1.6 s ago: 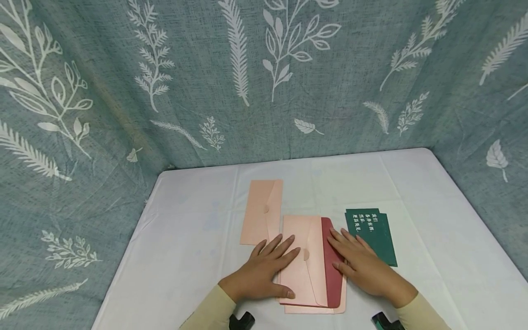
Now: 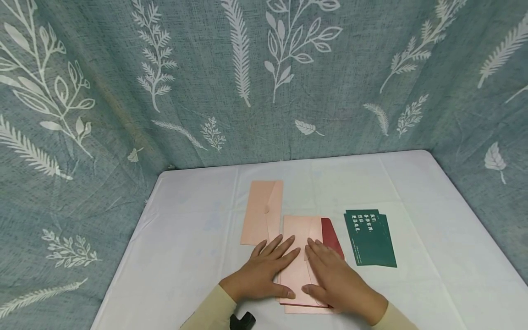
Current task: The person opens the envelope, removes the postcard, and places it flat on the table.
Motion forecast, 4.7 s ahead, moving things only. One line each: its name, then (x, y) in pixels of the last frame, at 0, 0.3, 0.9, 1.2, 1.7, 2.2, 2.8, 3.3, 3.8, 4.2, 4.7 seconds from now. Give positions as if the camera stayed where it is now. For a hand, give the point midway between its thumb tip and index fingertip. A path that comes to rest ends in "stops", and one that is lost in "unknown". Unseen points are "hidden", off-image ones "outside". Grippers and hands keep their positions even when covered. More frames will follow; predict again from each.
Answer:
right hand: (293, 263) (293, 263) (294, 263) (295, 263) (295, 262) (295, 262) (296, 260) (298, 257) (301, 253) (309, 246) (317, 245)

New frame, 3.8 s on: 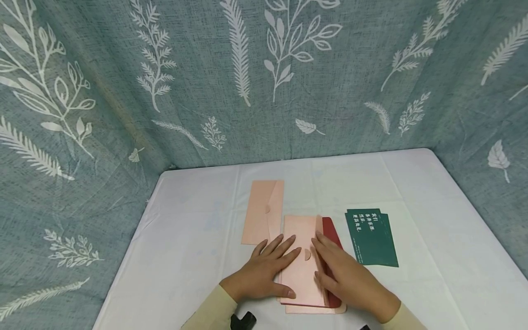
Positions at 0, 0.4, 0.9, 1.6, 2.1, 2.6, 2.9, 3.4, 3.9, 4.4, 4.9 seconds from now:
right hand: (301, 252) (310, 245) (317, 244) stops

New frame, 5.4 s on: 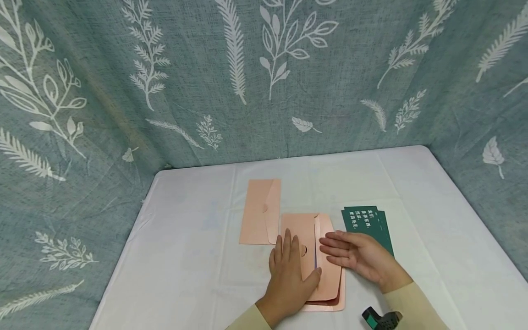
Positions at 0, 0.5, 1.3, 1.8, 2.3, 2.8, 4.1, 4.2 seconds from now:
blue postcard with white lettering: hidden (315, 252) (315, 248) (316, 246) (322, 243) (328, 239) (369, 224) (371, 224)
right hand: (320, 231) (311, 233) (304, 235) (305, 234) (316, 227) (326, 221) (371, 209) (373, 209)

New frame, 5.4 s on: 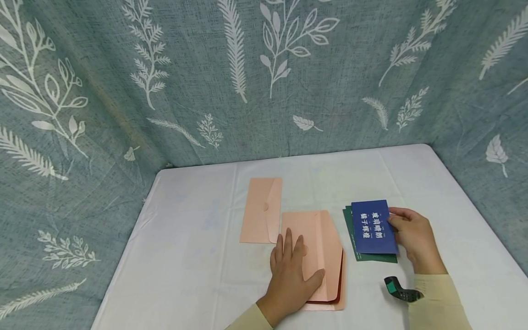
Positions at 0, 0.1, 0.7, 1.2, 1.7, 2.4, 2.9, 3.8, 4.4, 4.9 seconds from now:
right hand: (376, 211) (376, 211) (377, 210) (378, 209) (382, 208) (358, 205) (319, 225) (309, 242) unknown

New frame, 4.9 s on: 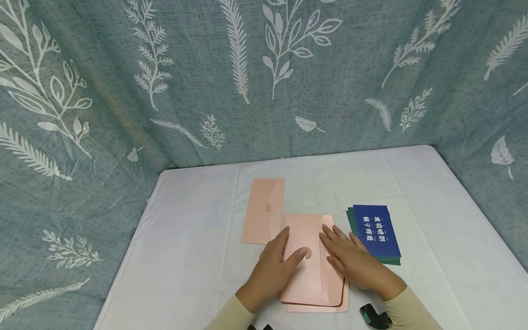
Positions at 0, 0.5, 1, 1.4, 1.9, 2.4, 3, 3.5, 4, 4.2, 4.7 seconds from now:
left hand: (284, 234) (260, 218) (239, 212) (218, 206) (218, 206) (219, 208) (232, 207) (240, 212) (240, 216) (240, 219) (233, 220)

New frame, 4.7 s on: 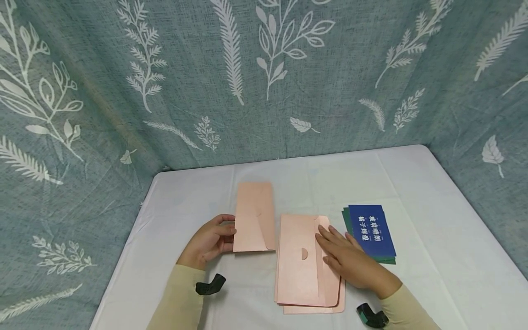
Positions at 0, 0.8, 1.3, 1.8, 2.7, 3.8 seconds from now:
pink envelope: (254, 216) (268, 221) (277, 231) (288, 241) (295, 251) (301, 258)
left hand: (228, 222) (240, 228) (249, 237) (257, 243) (265, 254) (266, 253)

